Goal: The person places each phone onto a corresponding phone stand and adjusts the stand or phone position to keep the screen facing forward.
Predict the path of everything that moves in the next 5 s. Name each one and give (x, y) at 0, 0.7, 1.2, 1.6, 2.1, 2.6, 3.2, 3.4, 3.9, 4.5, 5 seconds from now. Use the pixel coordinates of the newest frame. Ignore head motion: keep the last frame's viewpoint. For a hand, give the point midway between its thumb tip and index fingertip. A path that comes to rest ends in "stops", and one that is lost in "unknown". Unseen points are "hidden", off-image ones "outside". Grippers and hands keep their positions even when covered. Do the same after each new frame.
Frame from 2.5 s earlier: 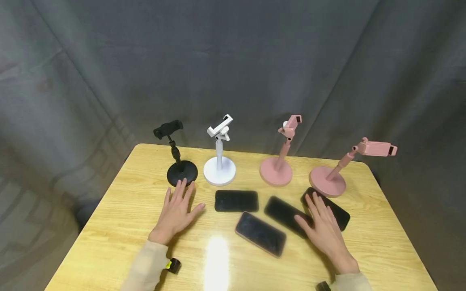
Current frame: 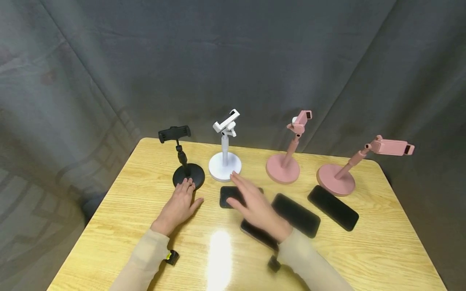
black phone stand: (183, 158) (187, 166) (190, 172) (190, 174) (192, 178) stops
left hand: (199, 193) (197, 202) (197, 206) (197, 210) (198, 212) (198, 213) (203, 213) (208, 214) (219, 218) (226, 219) (231, 219)
right hand: (231, 189) (207, 166) (197, 153) (195, 153) (195, 158) (196, 161) (201, 162) (207, 165) (219, 182) (226, 191) (228, 195)

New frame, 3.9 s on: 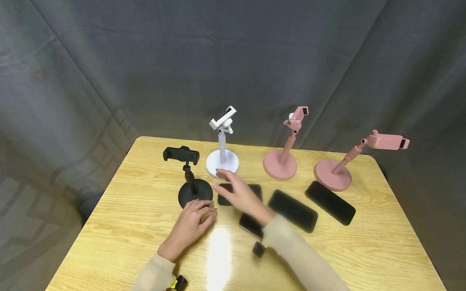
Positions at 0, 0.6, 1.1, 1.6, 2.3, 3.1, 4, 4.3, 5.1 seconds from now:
black smartphone: (232, 193) (232, 193) (232, 193) (231, 194) (232, 188) (236, 190) (236, 202) (235, 203) (237, 206)
left hand: (218, 215) (224, 216) (229, 216) (232, 217) (234, 218) (234, 202) (238, 209) (240, 210) (241, 214)
right hand: (217, 180) (224, 188) (226, 192) (227, 194) (228, 187) (233, 188) (243, 195) stops

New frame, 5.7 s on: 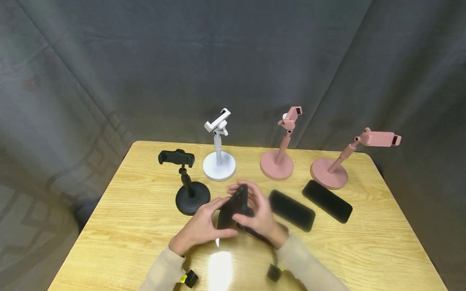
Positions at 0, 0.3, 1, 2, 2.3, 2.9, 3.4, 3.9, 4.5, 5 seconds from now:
black smartphone: (232, 208) (236, 207) (235, 209) (227, 204) (214, 198) (199, 185) (186, 174) (180, 161) (180, 158) (178, 156)
left hand: (237, 217) (226, 211) (186, 182) (160, 152) (163, 153) stops
right hand: (238, 201) (242, 199) (239, 201) (228, 195) (215, 190) (195, 177) (181, 164) (174, 149) (175, 145) (175, 143)

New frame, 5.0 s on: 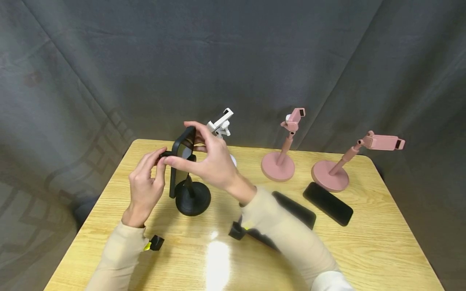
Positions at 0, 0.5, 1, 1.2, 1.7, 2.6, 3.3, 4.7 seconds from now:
black smartphone: (181, 157) (180, 155) (178, 154) (178, 154) (181, 151) (182, 146) stops
right hand: (178, 143) (177, 140) (175, 136) (175, 136) (177, 132) (179, 126) (180, 124) (174, 125)

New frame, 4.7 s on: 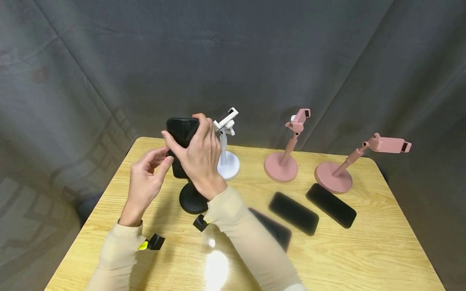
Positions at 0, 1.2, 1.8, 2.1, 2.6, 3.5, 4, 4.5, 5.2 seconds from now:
left hand: (171, 154) (170, 152) (169, 152) (169, 152) (168, 151) (169, 153) (173, 171) (188, 188) (221, 208)
right hand: (179, 123) (189, 131) (200, 157) (200, 159) (199, 160) (200, 160) (207, 173) (215, 191) (228, 207)

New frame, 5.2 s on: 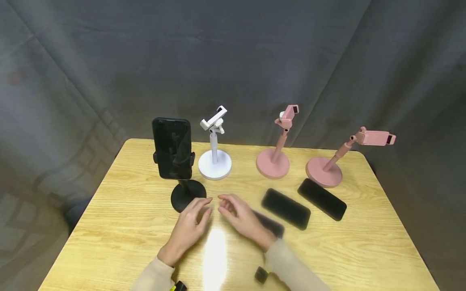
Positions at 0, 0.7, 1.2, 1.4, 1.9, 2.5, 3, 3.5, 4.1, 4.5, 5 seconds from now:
white phone stand: (213, 141) (213, 141) (213, 141) (214, 142) (215, 143) (219, 149) (220, 153) (219, 155) (220, 156) (220, 157) (222, 160)
left hand: (213, 207) (223, 199) (220, 179) (219, 179) (222, 182) (228, 187) (231, 190) stops
right hand: (220, 205) (228, 209) (235, 206) (237, 204) (237, 197) (237, 179) (236, 161) (229, 143) (225, 136) (228, 139) (234, 141)

